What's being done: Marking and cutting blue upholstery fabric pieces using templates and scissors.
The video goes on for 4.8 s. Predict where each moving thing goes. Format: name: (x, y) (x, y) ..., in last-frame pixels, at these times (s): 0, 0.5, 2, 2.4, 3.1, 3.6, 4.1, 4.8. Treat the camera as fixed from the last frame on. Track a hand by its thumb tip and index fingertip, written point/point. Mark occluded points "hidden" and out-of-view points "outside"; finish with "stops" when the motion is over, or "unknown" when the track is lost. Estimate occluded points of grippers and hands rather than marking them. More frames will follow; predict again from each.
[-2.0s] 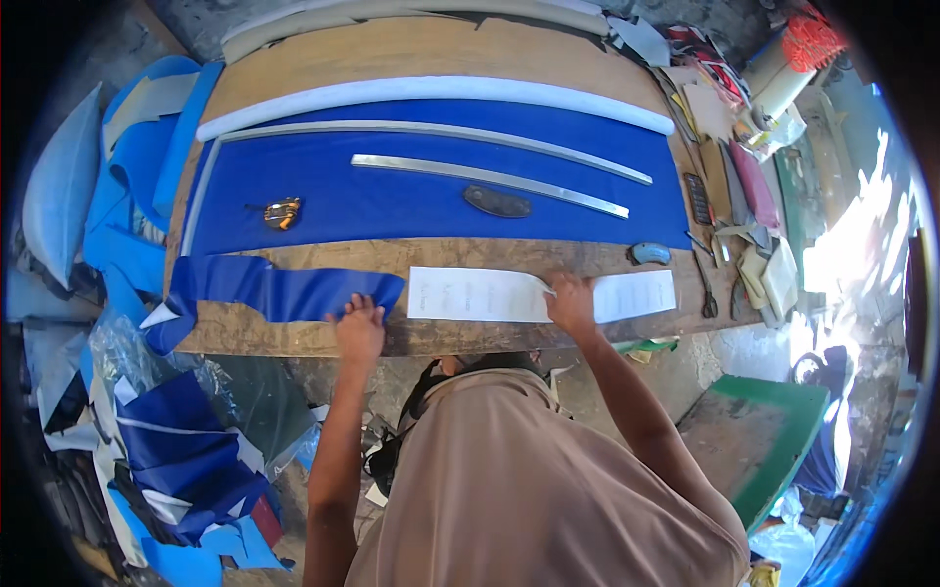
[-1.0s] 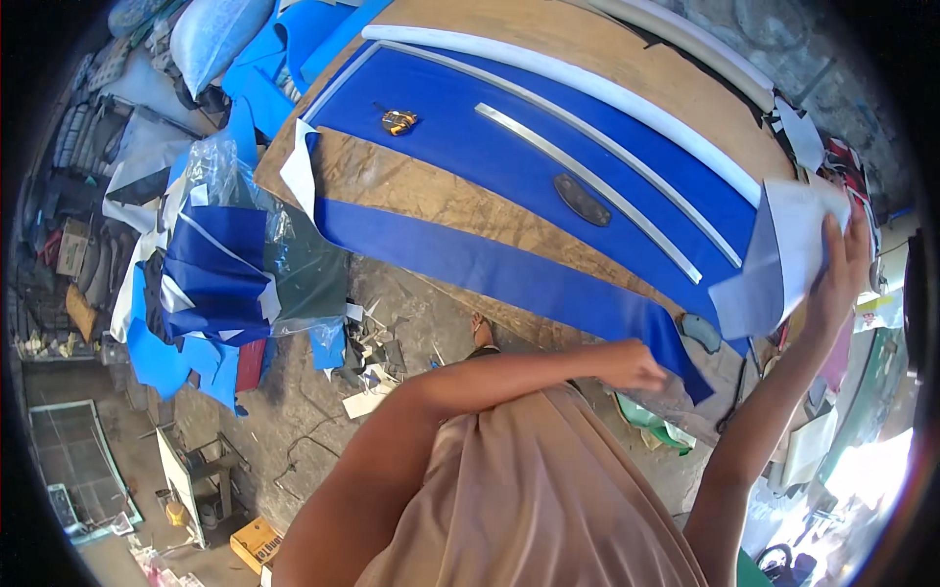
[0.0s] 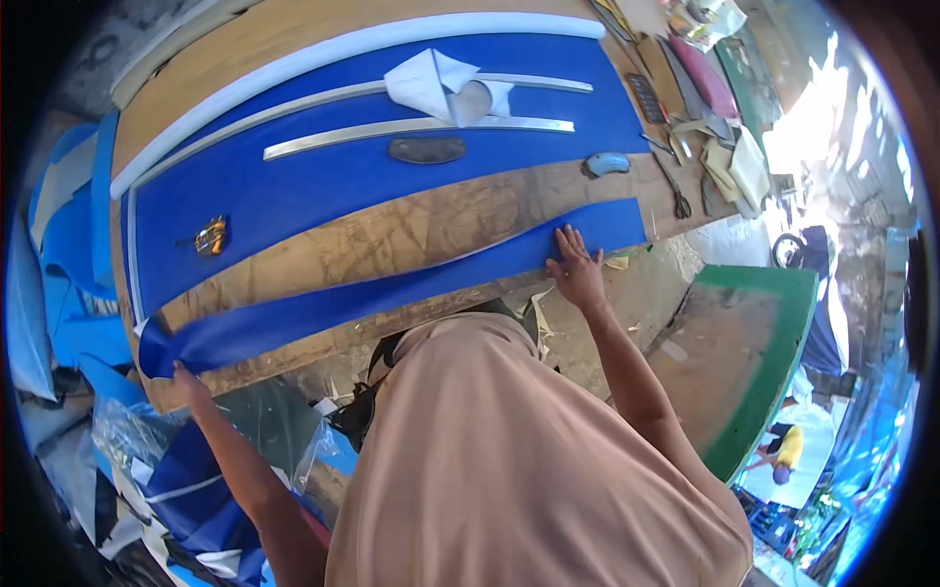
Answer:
long blue fabric strip: (397, 291) (439, 263) (268, 324) stops
white-backed fabric template strip: (433, 84) (433, 84) (337, 22) (233, 126) (537, 231) (577, 206) (501, 238) (497, 234)
short blue fabric piece with white backing: (492, 98) (492, 98) (335, 91) (322, 123) (307, 149) stops
left hand: (171, 356)/(173, 361) (326, 310)/(268, 308) outside outside/(228, 13) (517, 230)/(512, 195) (491, 245)/(484, 227) (373, 273)/(370, 255) (362, 262)/(359, 247)
right hand: (551, 260)/(560, 229) (589, 231)/(606, 205) (572, 161)/(572, 135) (590, 198)/(595, 170) (583, 206)/(581, 197) (663, 200)/(676, 197) (631, 217)/(639, 208) (633, 216)/(637, 210)

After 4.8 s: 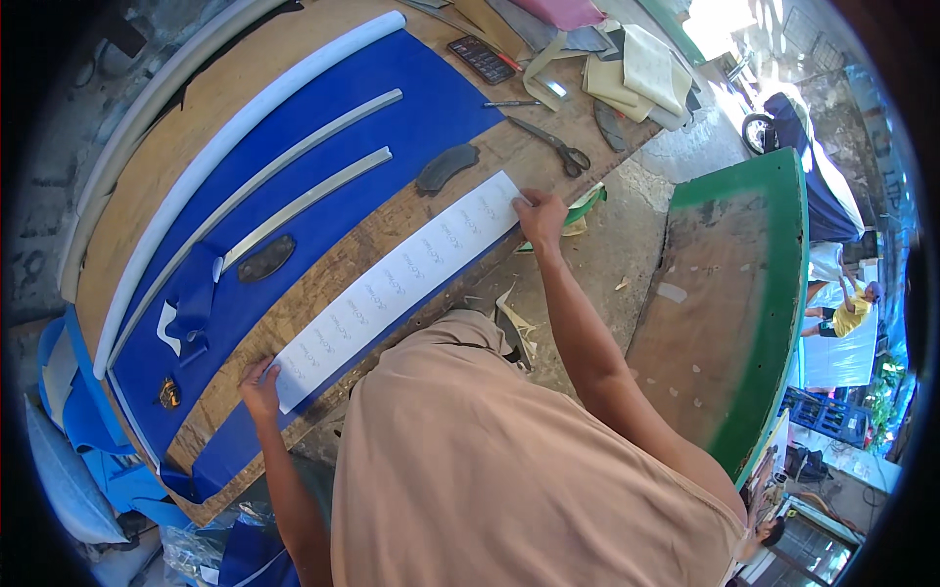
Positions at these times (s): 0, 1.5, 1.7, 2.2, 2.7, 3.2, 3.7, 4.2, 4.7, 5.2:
gray brake pad weight: (446, 167) (446, 167) (446, 167) (446, 167) (446, 167) (446, 167) (446, 167) (446, 167) (437, 175) (471, 207)
left hand: (277, 370)/(269, 358) (266, 378)/(268, 362) (293, 352)/(293, 328) (465, 245)/(456, 229) (473, 245)/(461, 218) (388, 288)/(361, 273) (308, 388)/(277, 392) (319, 372)/(292, 367) (414, 320)/(398, 292) (416, 318)/(399, 292)
right hand: (517, 201)/(523, 190) (523, 199)/(527, 190) (538, 208)/(540, 197) (527, 222)/(526, 212) (529, 224)/(527, 215) (511, 215)/(507, 203) (490, 212)/(487, 199) (487, 191)/(481, 176) (462, 176)/(436, 157) (500, 213)/(477, 190)

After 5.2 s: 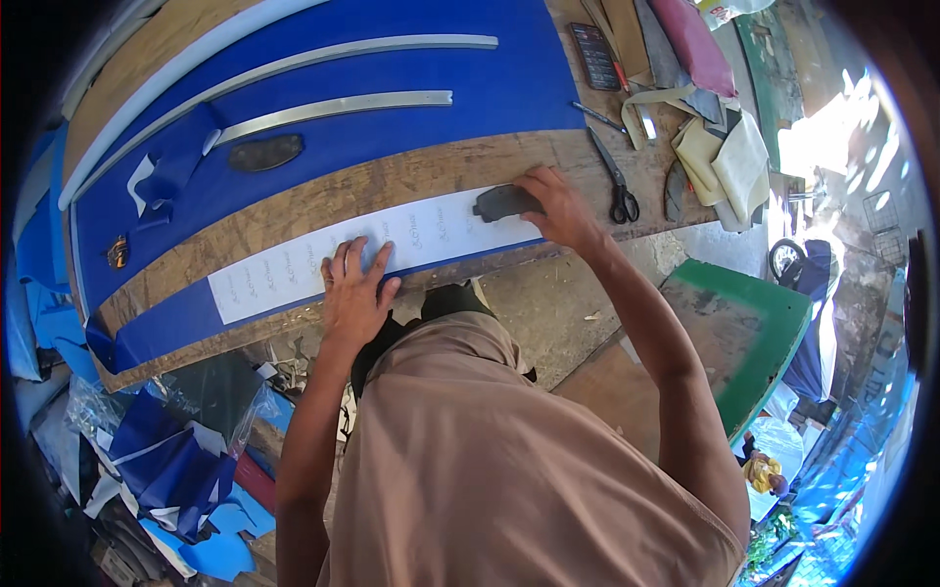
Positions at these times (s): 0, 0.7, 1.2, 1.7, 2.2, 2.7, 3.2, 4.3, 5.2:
gray brake pad weight: (507, 203) hidden hidden (443, 226) (478, 212) (540, 201) (522, 201) (450, 210) (450, 210)
dark oval brake pad weight: (266, 153) (261, 153) (266, 149) (250, 266) stops
black tailor's scissors: (615, 181) (615, 181) (615, 181) (615, 181) (615, 181) (603, 175) (590, 290) (559, 281) (560, 269)
left hand: (394, 281)/(389, 246) (247, 321)/(234, 298) (256, 322)/(237, 295) (260, 320)/(240, 294) (257, 318)/(233, 298) (502, 219)/(505, 185) (492, 219)/(499, 183) (510, 209)/(535, 189) (502, 206)/(533, 189)
right hand: (529, 217)/(520, 183) (284, 158)/(272, 133) (296, 158)/(277, 138) (286, 268)/(259, 254) (494, 201)/(499, 186) (613, 213)/(617, 194) (599, 324)/(585, 289) (563, 319)/(561, 284) (562, 307)/(562, 274)

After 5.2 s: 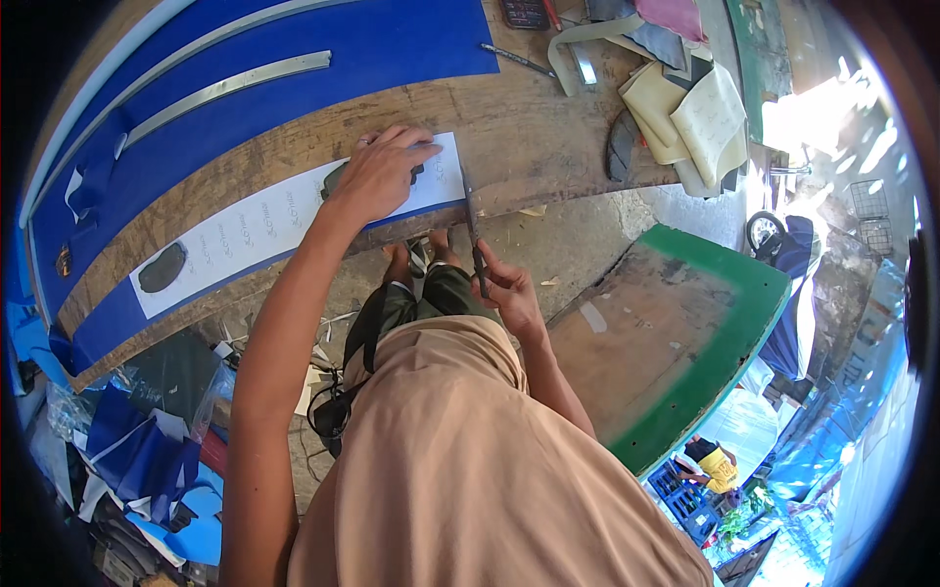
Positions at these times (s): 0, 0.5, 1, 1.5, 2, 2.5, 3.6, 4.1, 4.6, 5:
long blue fabric strip: (107, 324) (107, 324) (107, 324) (107, 324) (107, 324) (107, 324) (283, 243) (324, 236) (314, 241) (303, 242)
black tailor's scissors: (474, 238) (474, 231) (471, 223) (469, 212) (525, 246) (535, 258) (537, 171) (518, 184) (513, 185) (510, 188)
left hand: (394, 170)/(433, 148) (399, 171)/(431, 149) (399, 170)/(430, 148) (396, 166)/(429, 147) (395, 174)/(416, 141) (387, 182)/(395, 142) (443, 208)/(446, 202) (446, 209)/(453, 209) (455, 205)/(466, 204) (458, 203)/(469, 203)
right hand: (478, 281)/(479, 243) (478, 280)/(478, 241) (475, 269)/(475, 232) (471, 262)/(473, 223) (502, 285)/(514, 253) (548, 284)/(534, 253) (589, 170)/(545, 166) (567, 177)/(529, 174) (558, 180)/(521, 180) (554, 188)/(515, 185)

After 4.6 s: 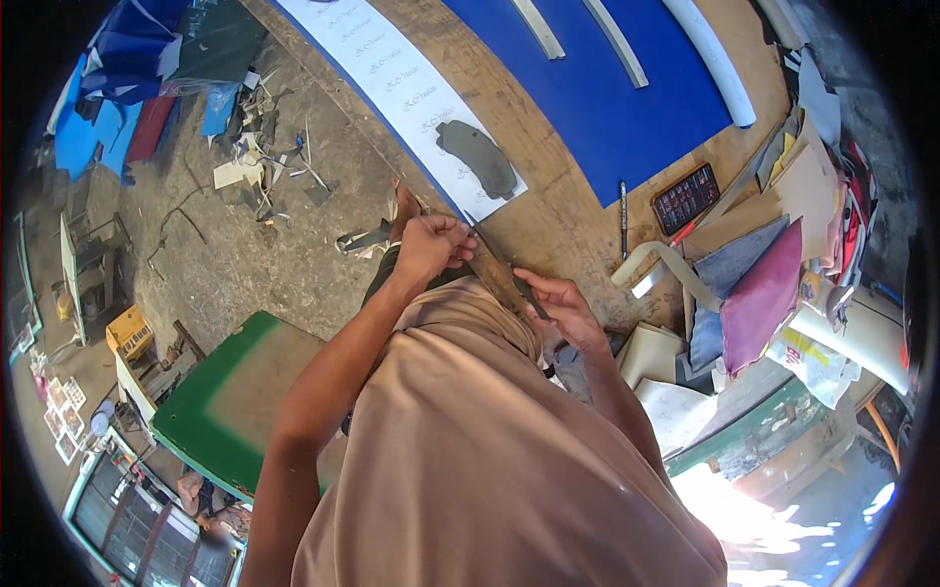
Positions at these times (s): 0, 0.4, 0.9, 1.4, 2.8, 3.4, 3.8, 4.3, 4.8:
long blue fabric strip: (382, 117) (377, 107) (380, 110) (384, 111) (377, 102) (360, 82) (349, 72) (326, 51) (306, 35)
black tailor's scissors: (507, 267) (503, 266) (505, 268) (500, 258) (458, 201) (439, 178) (420, 154) (399, 127) (378, 101)
left hand: (464, 224)/(469, 234) (467, 225)/(472, 236) (470, 227)/(474, 237) (471, 230)/(474, 240) (472, 243)/(476, 251) (475, 247)/(482, 245) (479, 253)/(478, 253) (481, 262)/(478, 260) (484, 266)/(480, 265)
right hand: (531, 305)/(515, 273) (522, 306)/(508, 271) (521, 309)/(510, 270) (512, 299)/(503, 260) (474, 233)/(458, 196) (456, 215)/(442, 177) (439, 191)/(425, 155) (418, 164)/(404, 129) (389, 134)/(383, 103)

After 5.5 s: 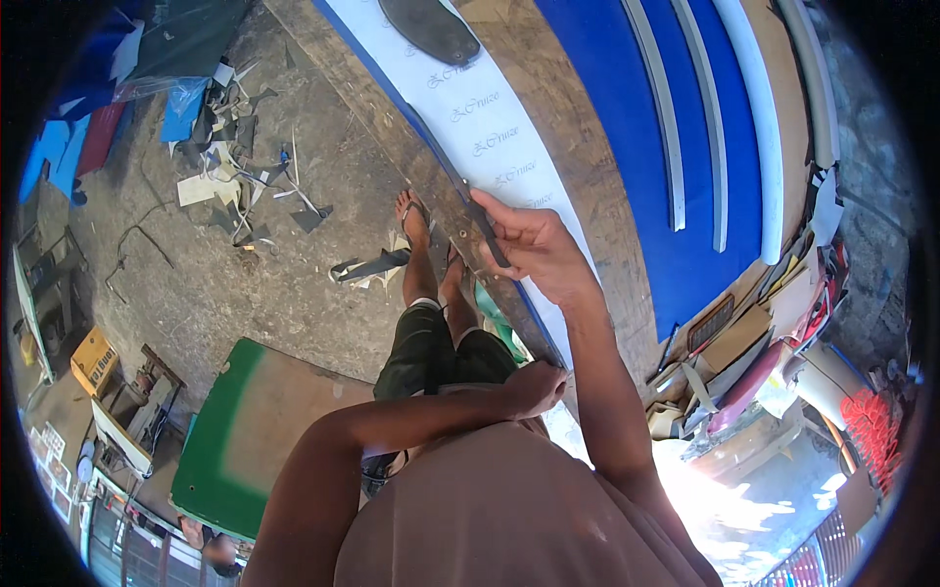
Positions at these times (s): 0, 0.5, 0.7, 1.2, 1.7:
long blue fabric strip: (372, 66) (347, 41) (327, 17) outside outside
black tailor's scissors: (466, 191) (445, 159) (436, 142) (416, 110) (396, 84)
right hand: (491, 251)/(470, 194) (476, 221)/(450, 162) (466, 205)/(441, 145) (446, 170)/(423, 115) (421, 144)/(401, 92)

